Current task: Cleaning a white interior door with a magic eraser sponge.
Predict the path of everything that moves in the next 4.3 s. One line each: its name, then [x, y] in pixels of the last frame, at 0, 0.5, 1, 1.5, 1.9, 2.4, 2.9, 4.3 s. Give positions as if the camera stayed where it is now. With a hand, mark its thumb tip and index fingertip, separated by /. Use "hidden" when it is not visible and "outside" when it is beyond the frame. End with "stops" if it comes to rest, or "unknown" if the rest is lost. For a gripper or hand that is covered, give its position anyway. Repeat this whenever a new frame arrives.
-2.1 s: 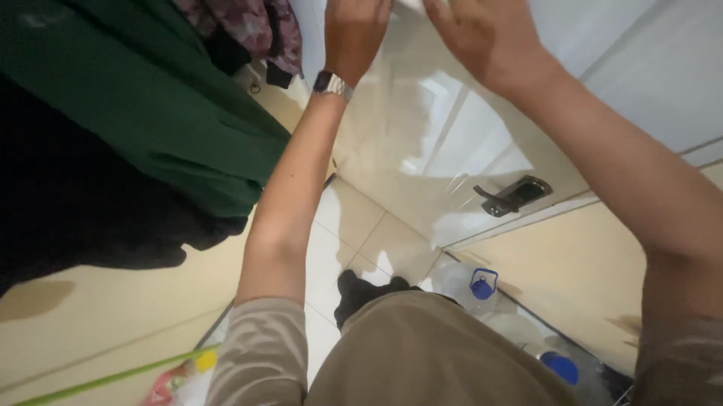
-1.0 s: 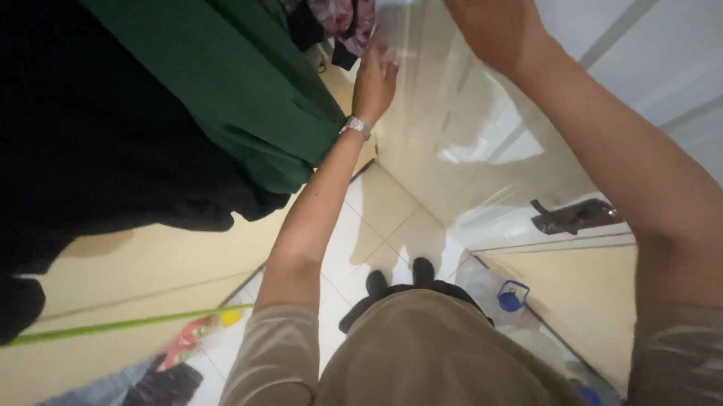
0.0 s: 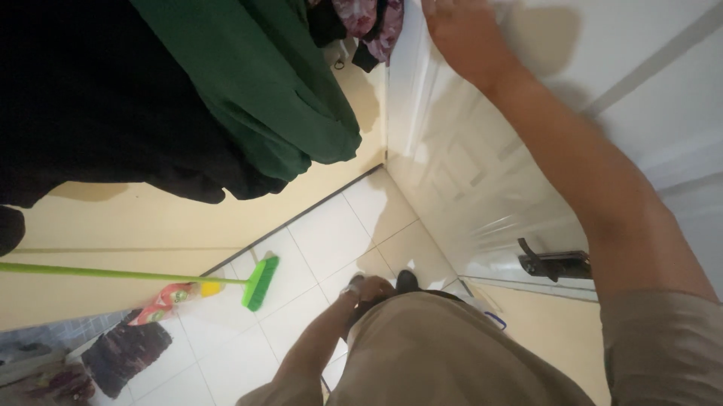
white rectangular eraser sponge: [427, 5] [411, 69] [414, 59] [409, 86] [392, 53] [398, 16] [405, 66] [392, 87]
left hand: [385, 293]/[394, 292] [399, 304]/[395, 303] [377, 266]/[372, 259] [379, 167]/[382, 157] [380, 80]/[374, 43] [376, 75]/[369, 33] [393, 97]/[387, 55] [395, 129]/[371, 105]
right hand: [437, 25]/[431, 3] [424, 93]/[407, 79] [432, 83]/[415, 58] [421, 104]/[406, 91] [414, 73]/[399, 50] [419, 47]/[401, 17] [420, 85]/[406, 65] [403, 110]/[393, 88]

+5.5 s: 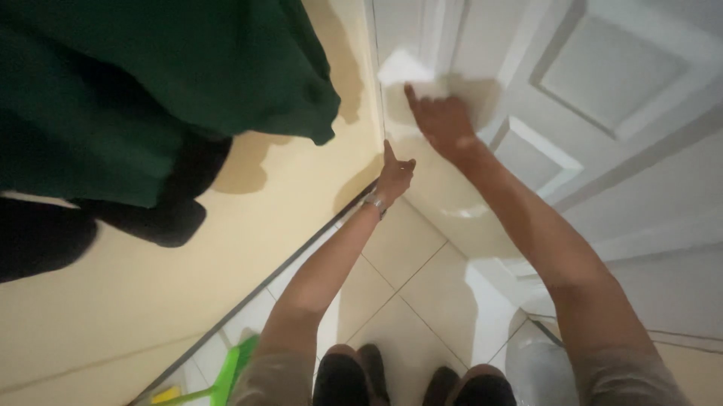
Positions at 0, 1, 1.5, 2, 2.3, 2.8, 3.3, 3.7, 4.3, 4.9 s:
white rectangular eraser sponge: [407, 79] [431, 143] [464, 141] [511, 136] [546, 116] [582, 139] [581, 184] [690, 149] [573, 175] [613, 177]
left hand: [414, 163]/[381, 142] [434, 202]/[403, 182] [448, 165]/[420, 135] [481, 153]/[453, 122] [495, 170]/[471, 132] [543, 150]/[527, 144] [554, 188]/[548, 192] [669, 159]/[658, 161] [556, 169]/[549, 177] [592, 173]/[585, 179]
right hand: [429, 115]/[411, 84] [452, 171]/[433, 147] [484, 169]/[466, 143] [527, 164]/[509, 136] [561, 164]/[546, 122] [604, 184]/[592, 134] [610, 211]/[608, 222] [708, 174]/[690, 184] [598, 185]/[583, 193] [632, 194]/[608, 201]

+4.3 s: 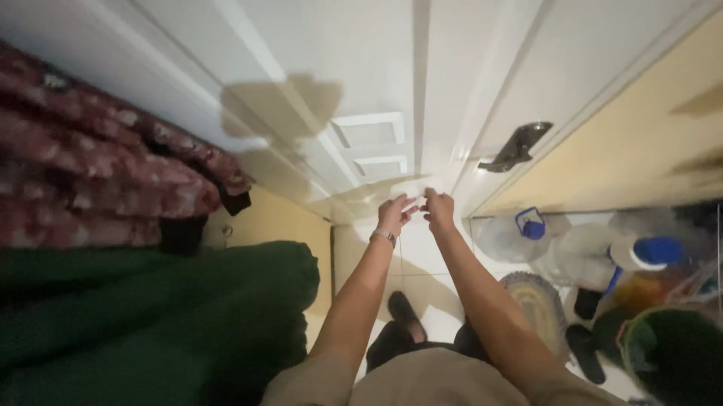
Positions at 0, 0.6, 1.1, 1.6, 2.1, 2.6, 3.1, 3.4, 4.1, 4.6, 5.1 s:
white rectangular eraser sponge: [413, 189] [428, 178] [439, 184] [468, 180] [489, 186] [554, 173] [597, 143] [590, 134] [564, 129] [560, 124] [559, 115]
left hand: [404, 193]/[407, 196] [418, 187]/[420, 187] [437, 197]/[440, 199] [446, 214]/[441, 202] [466, 217]/[485, 216] [530, 216]/[542, 214] [574, 196]/[603, 182] [579, 187]/[603, 173] [559, 188]/[576, 171] [554, 182]/[581, 163] [561, 172]/[589, 149]
right hand: [427, 188]/[427, 195] [443, 180]/[439, 191] [451, 183]/[448, 195] [471, 186]/[466, 193] [484, 206]/[520, 209] [569, 223]/[588, 225] [484, 225]/[523, 218] [485, 230]/[523, 226] [459, 225]/[495, 221] [459, 227]/[498, 225] [462, 226]/[513, 226]

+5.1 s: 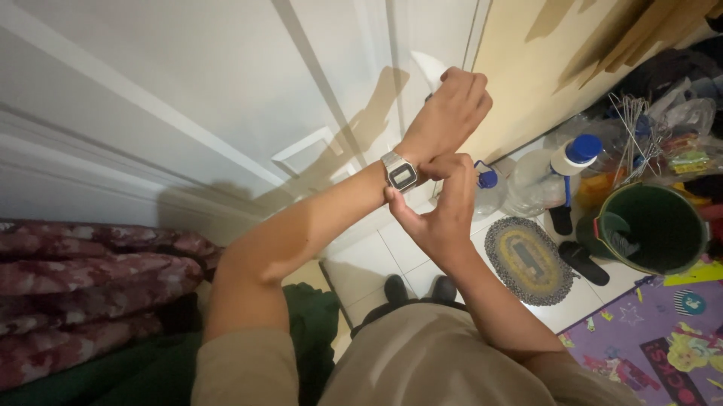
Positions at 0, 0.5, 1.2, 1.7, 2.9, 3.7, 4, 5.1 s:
white rectangular eraser sponge: [432, 69] [438, 76] [427, 151] [429, 174] [448, 177] [426, 192] [416, 188] [458, 97]
left hand: [457, 111]/[466, 85] [452, 136]/[472, 98] [405, 192]/[408, 172] [403, 232]/[406, 223] [433, 213]/[426, 213] [419, 209]/[423, 196] [417, 208]/[421, 196] [411, 213]/[413, 210]
right hand: [392, 188]/[426, 169] [389, 194]/[419, 174] [431, 161]/[429, 171] [433, 178]/[434, 185] [452, 185]/[446, 189] [431, 199]/[426, 199] [421, 194]/[418, 198] [464, 113]/[466, 121]

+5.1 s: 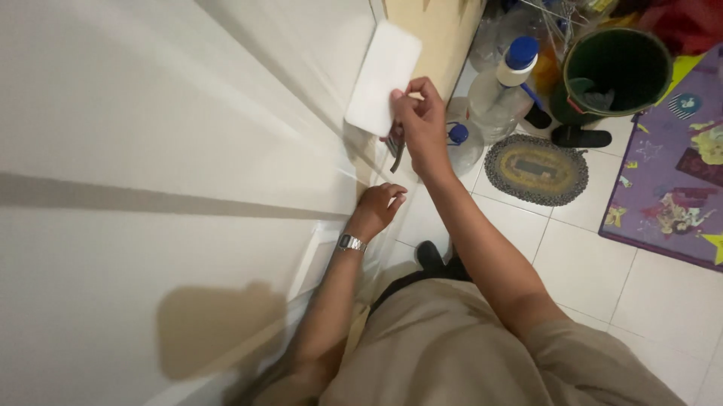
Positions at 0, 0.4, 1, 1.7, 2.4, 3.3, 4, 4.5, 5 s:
white rectangular eraser sponge: [383, 79] [399, 121] [309, 43] [325, 62] [386, 144] [399, 153] [423, 158] stops
left hand: [404, 198]/[404, 193] [396, 198]/[396, 192] [381, 209]/[380, 202] [403, 207]/[401, 197] [410, 209]/[408, 199] [398, 182]/[399, 176] [402, 139]/[408, 146] stops
right hand: [397, 92]/[404, 97] [407, 129]/[416, 131] [329, 57]/[328, 49] [340, 85]/[352, 75] [396, 154]/[403, 150] [409, 161]/[416, 157] [431, 162]/[437, 161] stops

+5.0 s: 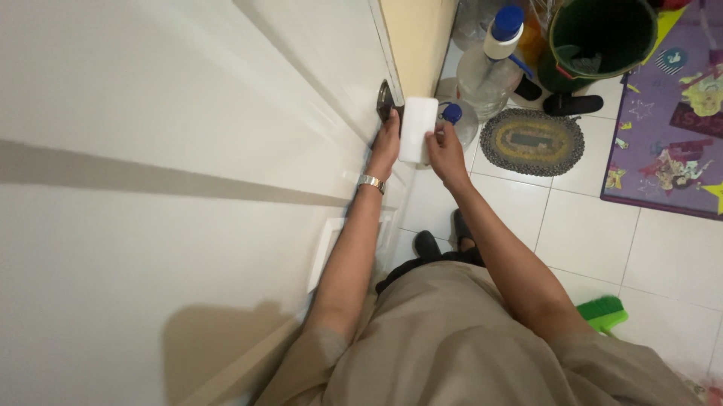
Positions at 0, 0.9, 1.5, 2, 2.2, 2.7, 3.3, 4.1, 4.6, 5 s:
white rectangular eraser sponge: [418, 130] [405, 100] [399, 111] [389, 113] [386, 97] [376, 95] [355, 124] [366, 161] [343, 152] [364, 163]
left hand: [394, 109]/[400, 114] [405, 121]/[414, 122] [414, 131]/[413, 128] [416, 136]/[409, 118] [418, 136]/[408, 113] [417, 129]/[409, 111] [382, 125]/[401, 118] [402, 125]/[399, 113] [369, 135]/[386, 122] [405, 133]/[394, 116]
right hand: [428, 131]/[433, 131] [416, 105]/[421, 100] [408, 117]/[417, 114] [398, 119]/[404, 117] [399, 105]/[403, 100] [390, 108]/[397, 104] [371, 135]/[377, 129] [375, 168]/[376, 158] [356, 159]/[355, 150] [373, 168]/[373, 163]

